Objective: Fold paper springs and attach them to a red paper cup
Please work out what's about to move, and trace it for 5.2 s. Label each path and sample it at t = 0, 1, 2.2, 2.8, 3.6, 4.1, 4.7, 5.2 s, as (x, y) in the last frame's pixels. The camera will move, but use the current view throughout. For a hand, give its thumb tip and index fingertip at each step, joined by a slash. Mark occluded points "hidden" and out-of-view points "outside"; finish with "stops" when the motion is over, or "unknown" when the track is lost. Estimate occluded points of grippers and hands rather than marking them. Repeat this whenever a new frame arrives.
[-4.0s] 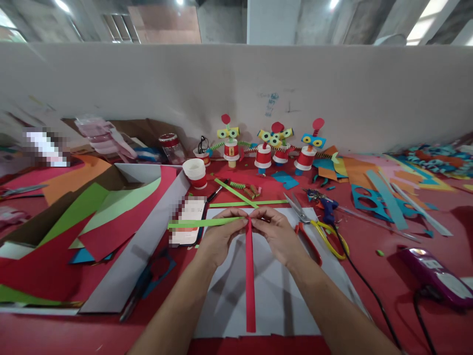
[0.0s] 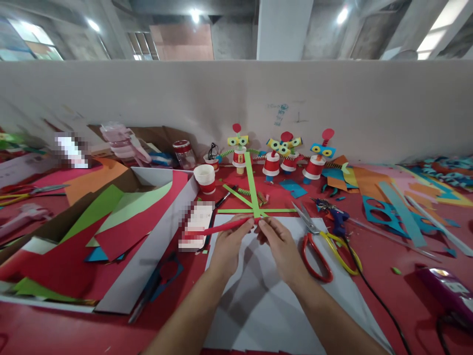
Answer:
red and green paper strip spring: (256, 219) (256, 222) (255, 226) (255, 228) stops
left hand: (254, 219)/(254, 220) (256, 223)/(256, 222) (255, 226)/(253, 224) (254, 226)/(252, 226) (256, 226)/(251, 223) (258, 226)/(253, 222) (262, 225)/(262, 226) (259, 232)/(257, 238)
right hand: (259, 220)/(257, 227) (259, 225)/(260, 225) (257, 226)/(260, 224) (258, 228)/(259, 225) (257, 230)/(262, 218) (258, 230)/(261, 219) (261, 224)/(257, 218) (258, 228)/(258, 228)

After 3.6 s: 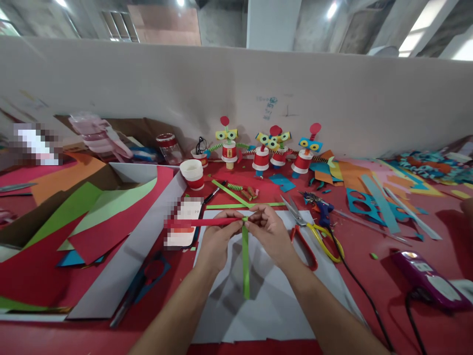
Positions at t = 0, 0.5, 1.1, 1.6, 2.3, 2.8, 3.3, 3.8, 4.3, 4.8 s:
red and green paper strip spring: (244, 222) (245, 221) (247, 221) (245, 224) (250, 217) (247, 219) (247, 220) (246, 220) (253, 214) (247, 219)
left hand: (244, 221)/(239, 217) (246, 220)/(241, 217) (250, 219)/(250, 220) (247, 226)/(245, 233) (252, 219)/(250, 216) (246, 216)/(242, 227) (248, 217)/(241, 229) (246, 217)/(240, 229) (260, 226)/(255, 217) (250, 218)/(251, 223)
right hand: (245, 224)/(250, 212) (246, 225)/(249, 213) (249, 219)/(245, 212) (246, 222)/(246, 222) (250, 217)/(253, 216) (249, 220)/(253, 220) (248, 222)/(253, 222) (247, 222)/(252, 223) (252, 217)/(259, 214) (246, 220)/(250, 220)

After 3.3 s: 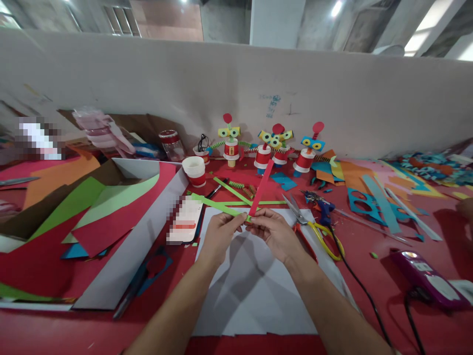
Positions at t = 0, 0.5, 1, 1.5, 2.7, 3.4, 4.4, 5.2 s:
left hand: (250, 214)/(243, 225) (248, 214)/(242, 225) (262, 222)/(257, 214) (252, 215)/(253, 220) (248, 217)/(246, 218) (245, 217)/(245, 216) (246, 214)/(245, 211) (251, 217)/(249, 211)

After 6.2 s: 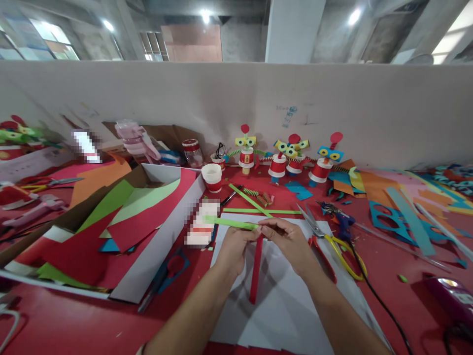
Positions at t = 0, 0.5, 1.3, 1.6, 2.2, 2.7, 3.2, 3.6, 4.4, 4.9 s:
red and green paper strip spring: (259, 230) (264, 231) (270, 220) (266, 221) (263, 226) (267, 223) (265, 225) (266, 222) (265, 222) (261, 221)
left hand: (267, 232)/(261, 231) (268, 231)/(265, 227) (269, 225)/(269, 223) (264, 222)/(263, 227) (263, 221)/(258, 219) (267, 224)/(265, 219) (267, 225)/(265, 222) (270, 228)/(270, 230) (271, 228)/(271, 229) (263, 220)/(262, 229)
right hand: (261, 228)/(257, 224) (267, 231)/(262, 226) (272, 221)/(272, 222) (267, 224)/(271, 226) (263, 228)/(265, 224) (265, 224)/(265, 226) (269, 228)/(265, 225) (268, 228)/(265, 227) (266, 226)/(267, 225) (264, 224)/(264, 221)

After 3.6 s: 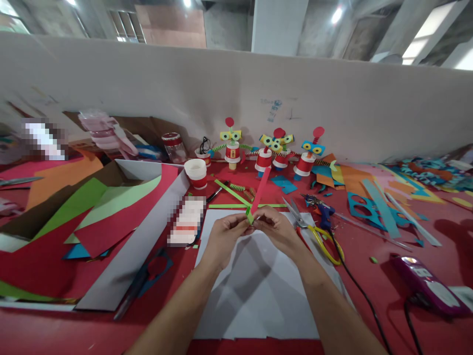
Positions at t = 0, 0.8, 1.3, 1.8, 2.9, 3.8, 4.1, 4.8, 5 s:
left hand: (255, 222)/(255, 224) (256, 221)/(256, 223) (248, 214)/(247, 223) (246, 212)/(243, 205) (250, 218)/(246, 218) (248, 218)/(239, 223) (250, 220)/(238, 223) (248, 217)/(246, 221) (249, 216)/(247, 220)

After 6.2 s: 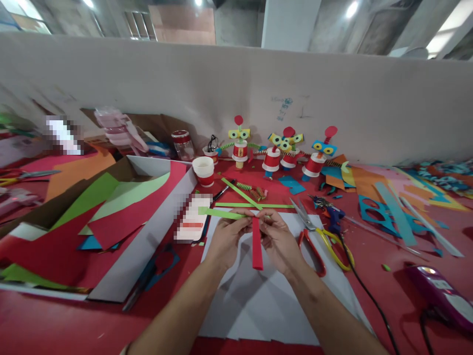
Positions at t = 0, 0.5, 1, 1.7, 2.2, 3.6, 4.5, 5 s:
left hand: (254, 219)/(251, 217) (254, 220)/(250, 217) (252, 218)/(239, 203) (258, 220)/(256, 213) (259, 223)/(252, 223) (255, 215)/(248, 227) (256, 219)/(255, 221) (258, 226)/(257, 228)

